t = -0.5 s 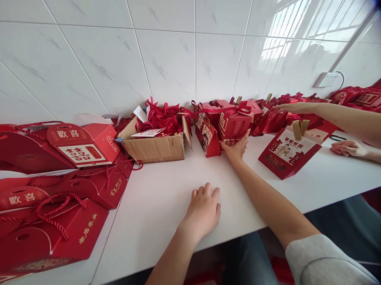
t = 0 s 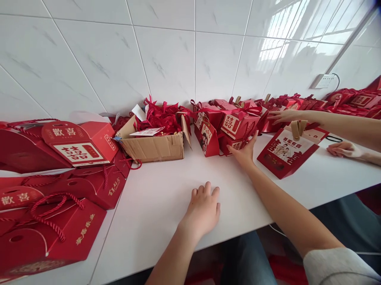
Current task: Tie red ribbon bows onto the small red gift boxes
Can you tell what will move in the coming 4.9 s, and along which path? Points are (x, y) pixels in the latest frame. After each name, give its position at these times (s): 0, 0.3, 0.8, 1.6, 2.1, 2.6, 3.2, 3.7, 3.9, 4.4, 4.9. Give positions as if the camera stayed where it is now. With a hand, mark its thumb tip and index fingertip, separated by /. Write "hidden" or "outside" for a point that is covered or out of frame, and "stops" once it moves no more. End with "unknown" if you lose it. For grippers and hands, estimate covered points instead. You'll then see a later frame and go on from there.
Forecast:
right hand: (228, 146)/(256, 130) (229, 141)/(260, 128) (236, 131)/(254, 126) (231, 134)/(251, 126) (227, 136)/(250, 127) (227, 138)/(249, 128) stops

